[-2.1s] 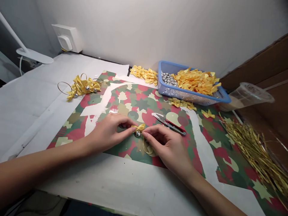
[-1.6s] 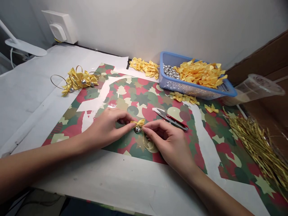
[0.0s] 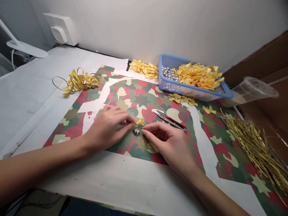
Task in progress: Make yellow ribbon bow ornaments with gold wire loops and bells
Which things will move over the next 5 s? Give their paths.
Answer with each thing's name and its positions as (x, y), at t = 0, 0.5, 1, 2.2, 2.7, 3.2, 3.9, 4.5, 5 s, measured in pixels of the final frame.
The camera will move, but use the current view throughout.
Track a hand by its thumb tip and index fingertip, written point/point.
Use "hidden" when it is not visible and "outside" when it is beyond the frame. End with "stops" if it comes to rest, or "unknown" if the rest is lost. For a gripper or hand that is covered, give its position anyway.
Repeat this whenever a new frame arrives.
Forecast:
yellow ribbon bow with silver bell: (139, 124) (142, 124) (148, 130) (151, 137) (147, 128) (146, 131) (147, 134) (141, 125) (142, 126)
thin gold wire: (145, 142) (145, 140) (143, 140) (143, 143) (138, 140) (144, 135) (155, 121) (163, 114) (167, 111)
left hand: (132, 123)/(132, 126) (135, 126)/(135, 129) (129, 134)/(139, 137) (129, 143)/(140, 141) (128, 129)/(137, 132) (130, 126)/(138, 131) (135, 124)/(140, 130) (131, 118)/(137, 123) (133, 119)/(137, 124)
right hand: (143, 130)/(143, 133) (150, 131)/(147, 137) (153, 141)/(149, 141) (150, 142)/(149, 146) (144, 138)/(144, 146) (150, 126)/(145, 126) (162, 109)/(158, 113) (183, 98)/(175, 101) (191, 93)/(186, 97)

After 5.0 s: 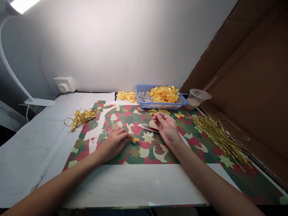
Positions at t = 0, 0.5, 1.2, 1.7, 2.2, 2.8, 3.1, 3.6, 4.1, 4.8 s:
yellow ribbon bow with silver bell: (135, 140) (137, 143) (122, 126) (120, 125) (122, 128) (127, 138) (133, 150) (134, 150) (133, 146) (134, 151)
left hand: (128, 137)/(132, 140) (131, 140)/(133, 144) (122, 130)/(122, 129) (114, 124)/(118, 124) (122, 126)/(121, 126) (131, 141)/(127, 138) (130, 149)/(132, 154) (130, 149)/(136, 152) (130, 145)/(136, 147) (132, 152)/(138, 150)
right hand: (155, 113)/(157, 114) (155, 114)/(157, 116) (153, 116)/(154, 118) (152, 117)/(153, 118) (153, 116)/(154, 118) (155, 115)/(157, 116) (155, 116)/(155, 117) (155, 118)/(155, 118) (157, 119)/(157, 121) (159, 121)/(160, 123)

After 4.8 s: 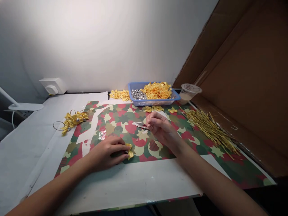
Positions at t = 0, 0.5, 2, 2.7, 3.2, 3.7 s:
yellow ribbon bow with silver bell: (129, 151) (133, 147) (133, 143) stops
clear plastic drink cup with straw: (188, 94) (188, 94) (185, 88) (179, 208) outside outside
left hand: (126, 152)/(132, 150) (127, 154)/(132, 152) (114, 140)/(122, 141) (118, 139)/(123, 139) stops
right hand: (150, 120)/(151, 121) (151, 114)/(152, 113) (184, 80)/(194, 78) outside/(205, 179) outside/(151, 214) outside

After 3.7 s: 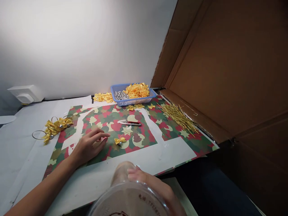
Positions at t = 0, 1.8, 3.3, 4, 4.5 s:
clear plastic drink cup with straw: (128, 195) (154, 167) (161, 92) stops
right hand: outside/(132, 178) (143, 181)/(161, 148) (159, 92)/(170, 84) (169, 98)/(171, 94) (160, 118)/(160, 116)

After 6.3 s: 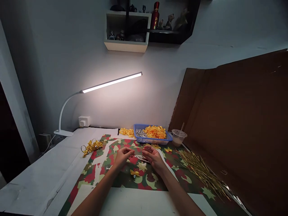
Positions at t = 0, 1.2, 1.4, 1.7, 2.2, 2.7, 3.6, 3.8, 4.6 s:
left hand: (137, 150)/(133, 153) (140, 150)/(136, 152) (141, 150)/(137, 152) (141, 152)/(139, 152) (140, 148)/(141, 153) (142, 153)/(140, 153) (144, 152)/(144, 152) (144, 153)/(144, 152) (142, 152)/(142, 153)

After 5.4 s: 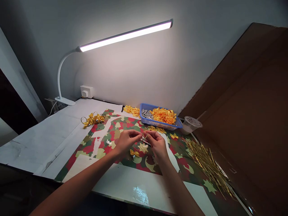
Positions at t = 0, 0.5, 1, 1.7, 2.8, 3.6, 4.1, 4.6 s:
yellow ribbon bow with silver bell: (135, 154) (135, 154) (135, 154) (135, 154) (142, 142) stops
thin gold wire: (144, 136) (144, 135) (143, 136) (151, 132) (149, 134) (145, 140) stops
left hand: (145, 135)/(144, 137) (145, 136)/(144, 138) (144, 135)/(142, 137) (137, 149)/(133, 145) (143, 142)/(136, 140) (142, 141)/(139, 140) (142, 140)/(141, 140) (143, 141)/(136, 138)
right hand: (145, 133)/(145, 133) (144, 133)/(145, 133) (144, 132)/(145, 133) (151, 129)/(153, 128) (150, 131)/(153, 130) (143, 137)/(149, 142) stops

